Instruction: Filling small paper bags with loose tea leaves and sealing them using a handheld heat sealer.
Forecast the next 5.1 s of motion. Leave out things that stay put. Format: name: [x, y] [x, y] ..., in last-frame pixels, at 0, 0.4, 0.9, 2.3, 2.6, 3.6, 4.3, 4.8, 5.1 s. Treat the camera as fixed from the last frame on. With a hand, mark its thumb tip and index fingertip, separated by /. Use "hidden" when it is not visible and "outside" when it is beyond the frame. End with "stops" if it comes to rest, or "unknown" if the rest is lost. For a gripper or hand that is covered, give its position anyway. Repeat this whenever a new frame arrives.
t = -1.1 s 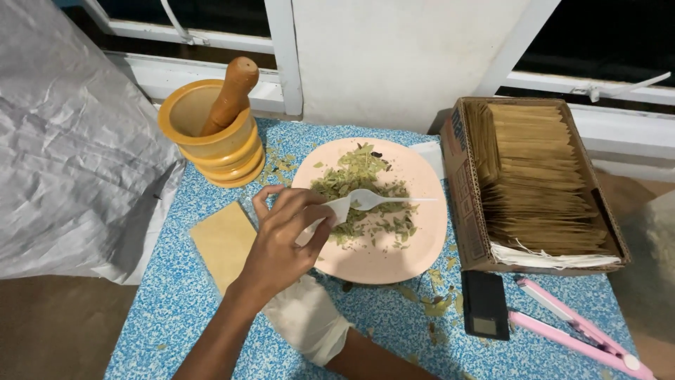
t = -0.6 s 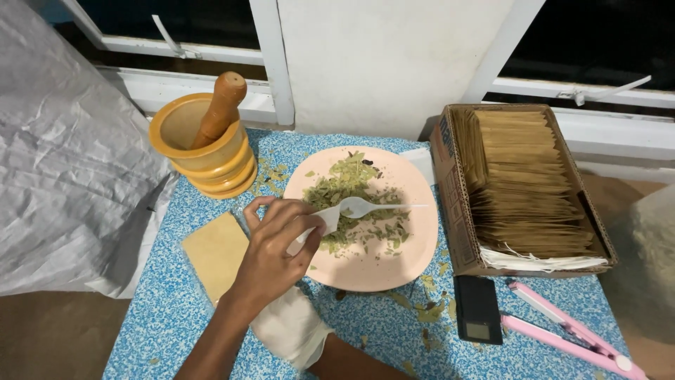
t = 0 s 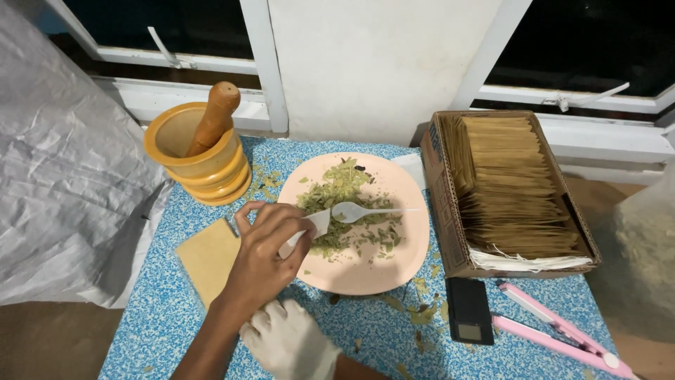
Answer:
small white tea bag: [311, 227] [315, 234] [341, 262] [355, 275] [353, 275] [352, 277] [346, 281] stops
brown paper sachet: hidden [261, 333] [383, 315] [381, 316] stops
left hand: [309, 232]/[313, 236] [317, 240]/[317, 242] [350, 269]/[347, 266] [371, 281]/[370, 279] [372, 281]/[365, 279] [370, 281]/[366, 282] [372, 285]/[367, 282] [370, 281]/[365, 281] [372, 279]/[367, 280]
right hand: [255, 319]/[256, 328] [285, 340]/[273, 332] [390, 281]/[378, 274] [393, 279]/[386, 273] [394, 281]/[386, 271] [393, 284]/[388, 272] [395, 284]/[391, 283] [381, 274]/[406, 278] [381, 280]/[389, 271]

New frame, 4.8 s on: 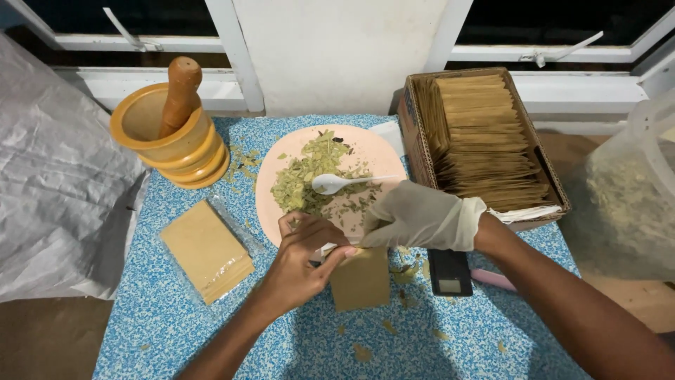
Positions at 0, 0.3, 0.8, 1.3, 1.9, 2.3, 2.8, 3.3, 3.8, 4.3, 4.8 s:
small white tea bag: [327, 250] [322, 251] [320, 250] [320, 223] [322, 237] hidden hidden hidden [307, 213] hidden hidden
brown paper sachet: [360, 278] [356, 277] [360, 274] [361, 173] [334, 211] [335, 209] [327, 213] [324, 214] [357, 193] [360, 206] [356, 208]
left hand: [349, 247]/[345, 248] [351, 245]/[346, 247] [346, 240]/[342, 240] [325, 222]/[323, 225] [346, 236]/[330, 227] [339, 235]/[338, 230] [338, 236]/[338, 231] [339, 235]/[339, 229] [313, 214]/[315, 211] [317, 213]/[323, 219] [309, 209]/[315, 219]
right hand: [356, 238]/[382, 241] [357, 244]/[366, 235] [369, 239]/[389, 246] [387, 192]/[388, 208] [349, 245]/[359, 235] [349, 242]/[356, 229] [352, 240]/[348, 228] [356, 232]/[347, 226] [397, 208]/[396, 198] [390, 216]/[395, 204] [401, 228]/[392, 211]

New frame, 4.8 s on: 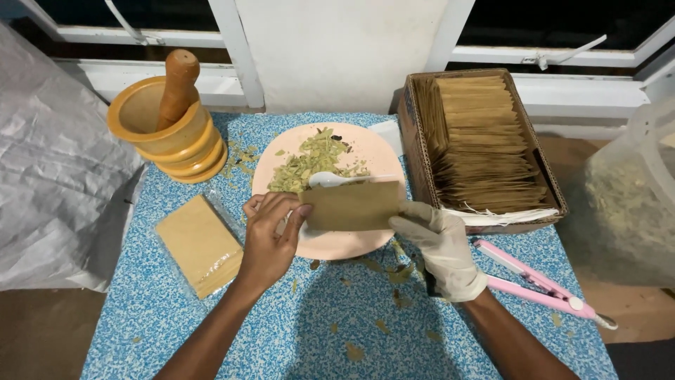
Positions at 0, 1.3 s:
left hand: [305, 206]/[311, 216] [317, 216]/[316, 223]

